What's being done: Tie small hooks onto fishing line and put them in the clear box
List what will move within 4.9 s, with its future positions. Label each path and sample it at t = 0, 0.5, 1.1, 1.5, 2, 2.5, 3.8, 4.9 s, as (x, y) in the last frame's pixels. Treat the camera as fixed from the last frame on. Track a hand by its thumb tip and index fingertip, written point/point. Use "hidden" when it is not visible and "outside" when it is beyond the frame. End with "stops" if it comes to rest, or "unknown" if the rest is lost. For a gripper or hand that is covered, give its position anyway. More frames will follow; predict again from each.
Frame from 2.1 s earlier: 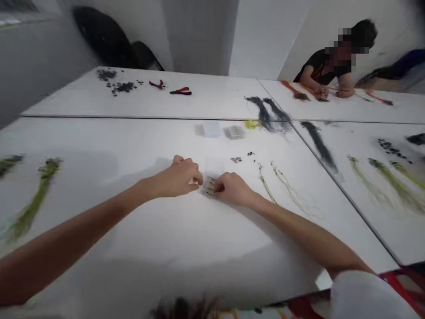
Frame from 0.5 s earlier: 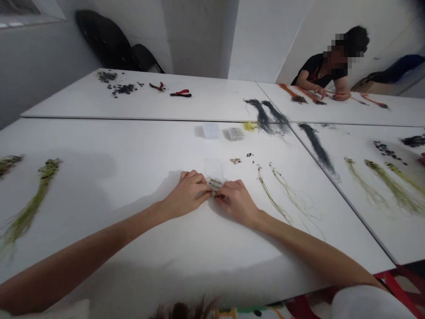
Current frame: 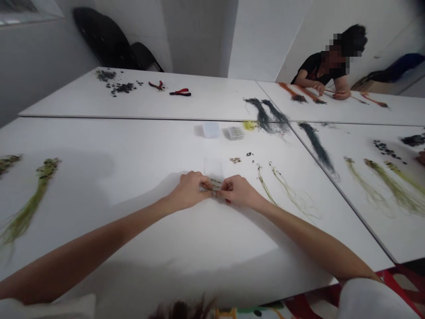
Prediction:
left hand: (212, 193)/(211, 193) (211, 194)/(210, 191) (212, 193)/(210, 190) (212, 193)/(211, 190) (212, 194)/(211, 190) (212, 193)/(210, 190) (193, 184)/(198, 181) (200, 186)/(207, 178)
right hand: (218, 194)/(224, 198) (216, 198)/(224, 202) (215, 197)/(223, 200) (216, 198)/(222, 199) (216, 197)/(223, 198) (215, 196)/(223, 199) (220, 189)/(217, 187) (217, 193)/(214, 193)

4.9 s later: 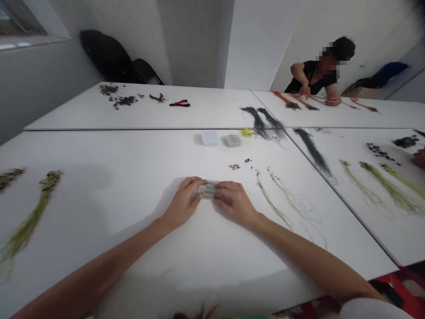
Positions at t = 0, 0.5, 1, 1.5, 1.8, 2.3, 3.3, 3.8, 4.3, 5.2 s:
clear plastic box filled with hook rigs: (208, 190) (209, 189) (234, 133) stops
empty clear hinged plastic box: (209, 137) (209, 137) (209, 137) (209, 137) (209, 137) (210, 130) (216, 187) (222, 196) (220, 191) (210, 186)
left hand: (201, 193)/(208, 185) (207, 202)/(214, 179) (237, 138)/(236, 123) (237, 144)/(237, 127) (224, 138)/(227, 117) (214, 137)/(215, 119) (222, 195)/(239, 179) (218, 202)/(242, 189) (227, 200)/(236, 175) (214, 192)/(222, 182)
right hand: (218, 200)/(215, 200) (223, 197)/(217, 186) (223, 199)/(215, 186) (222, 200)/(214, 190) (222, 200)/(214, 190) (223, 197)/(217, 187) (220, 201)/(221, 184) (218, 207)/(219, 188) (222, 205)/(220, 177) (221, 201)/(213, 190)

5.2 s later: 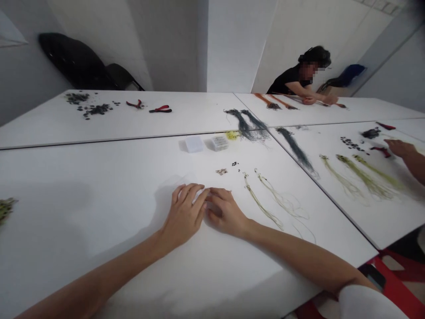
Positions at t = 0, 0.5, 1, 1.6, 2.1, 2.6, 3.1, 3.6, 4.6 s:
left hand: (202, 204)/(210, 192) (207, 211)/(217, 203) (238, 275)/(246, 268) (238, 278)/(248, 271) (37, 205)/(30, 205) (67, 183)/(65, 174) (188, 176)/(185, 160) (207, 228)/(221, 225) (209, 225)/(222, 220)
right hand: (210, 213)/(201, 202) (252, 171)/(248, 170) (230, 193)/(228, 191) (220, 175)/(217, 172) (220, 180)/(220, 179) (265, 177)/(268, 171) (273, 183)/(273, 186) (265, 174)/(265, 178) (258, 169)/(258, 171)

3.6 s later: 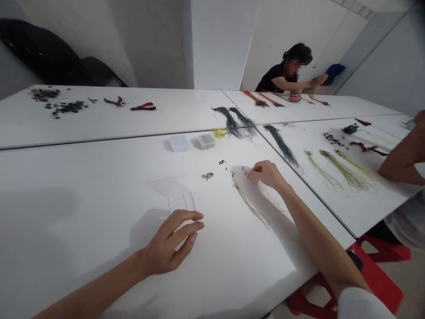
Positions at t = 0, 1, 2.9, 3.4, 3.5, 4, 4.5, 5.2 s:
thin fishing line with hook: hidden (254, 183) (355, 193) (286, 186) (286, 184) (295, 191) stops
left hand: (189, 233)/(204, 230) (192, 230)/(205, 223) (273, 289)/(273, 286) (272, 288)/(275, 284) (273, 288)/(275, 283) (274, 288)/(276, 284) (275, 291)/(276, 285) (275, 292)/(275, 287)
right hand: (252, 173)/(252, 176) (244, 168)/(244, 170) (391, 201)/(381, 197) (274, 159)/(272, 160) (272, 158)/(270, 158) (251, 175)/(250, 176) (243, 184)/(242, 187) (247, 183)/(245, 186)

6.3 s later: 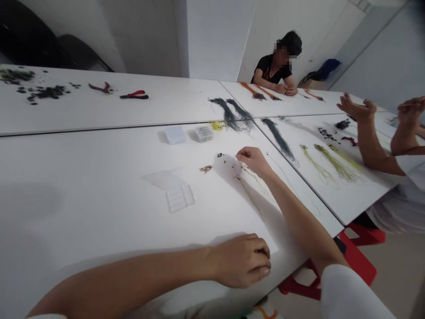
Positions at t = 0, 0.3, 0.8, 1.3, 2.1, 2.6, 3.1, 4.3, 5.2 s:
thin yellow-green fishing line with hook: (248, 174) (258, 177) (322, 217) (331, 228) (302, 192) (269, 182) hidden hidden hidden
left hand: (272, 278)/(271, 276) (273, 277)/(272, 274) (265, 253)/(271, 251) (268, 206)/(271, 191) (278, 217)/(277, 197) (274, 232)/(276, 214) (274, 260)/(278, 235) (256, 270)/(265, 254) (255, 268)/(266, 256)
right hand: (236, 159)/(235, 161) (267, 150)/(267, 153) (336, 187)/(333, 186) (362, 205)/(359, 204) (301, 172)/(300, 173) (259, 162)/(258, 163) (256, 180)/(255, 181) (255, 171)/(253, 173) (257, 174)/(256, 174)

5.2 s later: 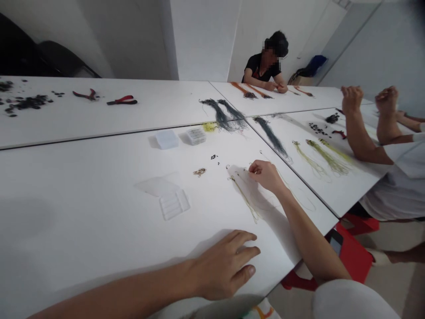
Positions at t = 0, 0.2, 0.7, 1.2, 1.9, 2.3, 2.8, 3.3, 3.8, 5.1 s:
yellow-green fishing line with brass fitting: (257, 184) (256, 183) (239, 184) (239, 199) (287, 187) (267, 167) (264, 164) (249, 173) (246, 174) (248, 182)
left hand: (254, 271)/(264, 257) (254, 272)/(263, 257) (249, 213)/(248, 194) (233, 243)/(236, 247) (246, 192)/(251, 195) (246, 167)/(248, 170) (260, 159)/(263, 156) (251, 167)/(252, 174) (245, 176)/(246, 174) (245, 188)/(249, 189)
right hand: (252, 174)/(251, 174) (251, 173)/(251, 171) (237, 186)/(245, 181) (248, 173)/(254, 171) (316, 166)/(318, 161) (280, 169)/(287, 164) (272, 167)/(277, 165) (251, 177)/(251, 176) (252, 172)/(251, 173) (249, 171)/(249, 179)

